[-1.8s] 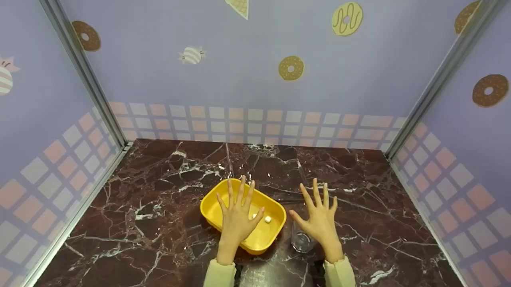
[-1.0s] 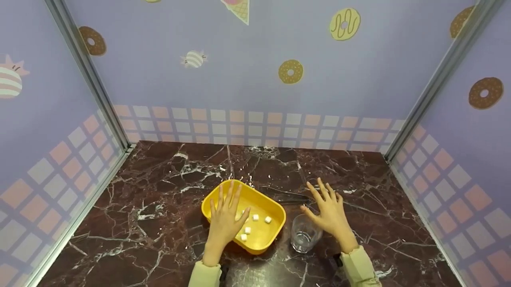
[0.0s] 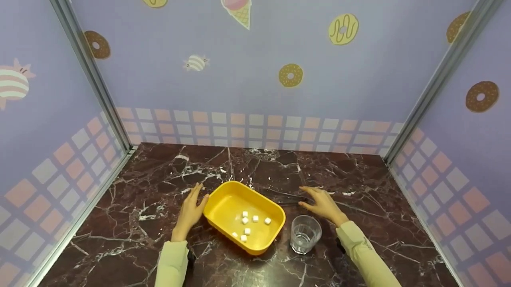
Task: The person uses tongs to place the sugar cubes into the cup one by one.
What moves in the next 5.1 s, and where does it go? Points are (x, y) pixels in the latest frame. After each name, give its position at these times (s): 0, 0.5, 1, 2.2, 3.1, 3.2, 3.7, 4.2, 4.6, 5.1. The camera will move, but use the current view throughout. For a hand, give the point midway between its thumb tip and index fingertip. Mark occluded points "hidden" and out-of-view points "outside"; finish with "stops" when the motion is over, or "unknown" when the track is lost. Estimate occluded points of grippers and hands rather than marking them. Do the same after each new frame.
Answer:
metal tongs: (291, 198) (291, 198) (287, 198) (296, 196) (309, 175) (308, 174) (293, 184) (274, 199) (264, 206) (266, 215)
left hand: (203, 186) (210, 185) (216, 190) (220, 200) stops
right hand: (296, 192) (291, 196) (290, 198) (309, 196) (318, 180) (316, 178) (303, 188) (283, 200) (272, 205) (273, 214)

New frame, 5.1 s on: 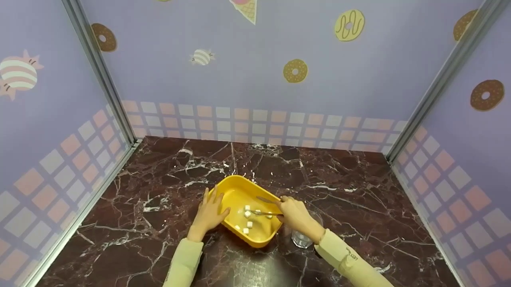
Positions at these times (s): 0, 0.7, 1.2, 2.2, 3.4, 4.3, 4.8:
metal tongs: (269, 208) (269, 211) (268, 213) (277, 201) (324, 223) (320, 220) (309, 205)
white sugar cube: (258, 212) (258, 212) (258, 211) (265, 198) (306, 216) hidden hidden
right hand: (275, 208) (277, 212) (279, 213) (288, 206) (334, 226) (328, 221) (316, 207)

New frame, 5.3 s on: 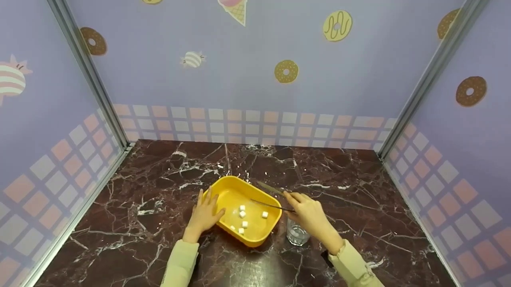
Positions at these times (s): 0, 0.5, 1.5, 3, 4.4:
metal tongs: (271, 199) (259, 207) (252, 215) (268, 206) (318, 220)
white sugar cube: (242, 214) (242, 214) (242, 214) (255, 202) (298, 214)
right hand: (281, 198) (266, 207) (262, 217) (279, 211) (326, 224)

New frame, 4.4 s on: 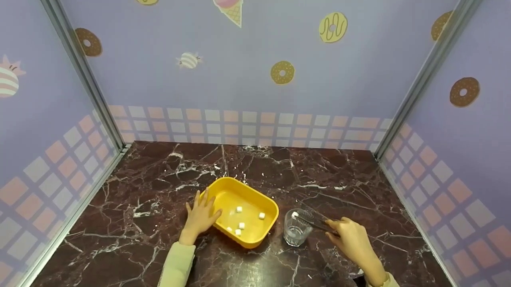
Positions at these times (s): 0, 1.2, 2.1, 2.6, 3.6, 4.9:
metal tongs: (315, 221) (303, 204) (267, 203) (265, 211) (267, 213) (315, 218)
white sugar cube: (262, 215) (262, 215) (262, 215) (262, 215) (260, 212) (299, 213)
right hand: (323, 225) (311, 206) (277, 206) (276, 208) (279, 211) (320, 220)

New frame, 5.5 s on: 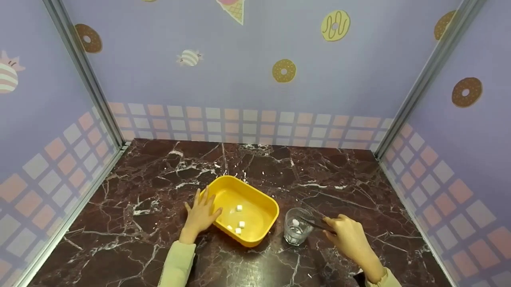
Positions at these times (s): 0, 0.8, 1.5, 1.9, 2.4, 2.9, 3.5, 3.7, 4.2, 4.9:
metal tongs: (315, 221) (309, 213) (285, 196) (266, 200) (255, 215) (252, 223) (252, 223) (254, 220) (270, 205) (313, 211)
white sugar cube: (242, 224) (242, 224) (242, 224) (242, 224) (242, 224) (242, 224) (241, 223) (242, 220) (258, 202) (295, 204)
right hand: (320, 222) (317, 216) (292, 198) (275, 205) (264, 215) (262, 222) (262, 222) (264, 220) (279, 208) (319, 213)

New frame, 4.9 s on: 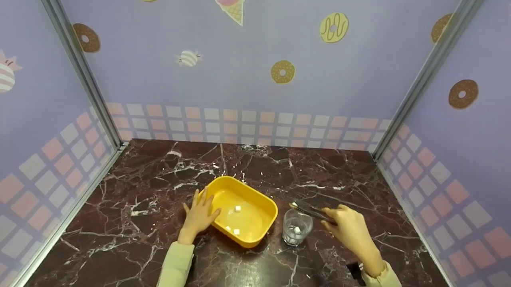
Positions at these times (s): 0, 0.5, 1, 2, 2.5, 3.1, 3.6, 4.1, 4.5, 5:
metal tongs: (312, 211) (314, 220) (309, 215) (263, 189) (250, 198) (246, 208) (247, 208) (255, 201) (272, 194) (305, 208)
white sugar cube: (294, 205) (292, 228) stops
white sugar cube: (238, 208) (238, 208) (238, 208) (238, 208) (238, 208) (238, 208) (238, 208) (244, 199) (257, 188) (288, 199)
right hand: (318, 213) (320, 222) (317, 218) (269, 193) (258, 198) (255, 206) (257, 206) (264, 201) (278, 197) (312, 210)

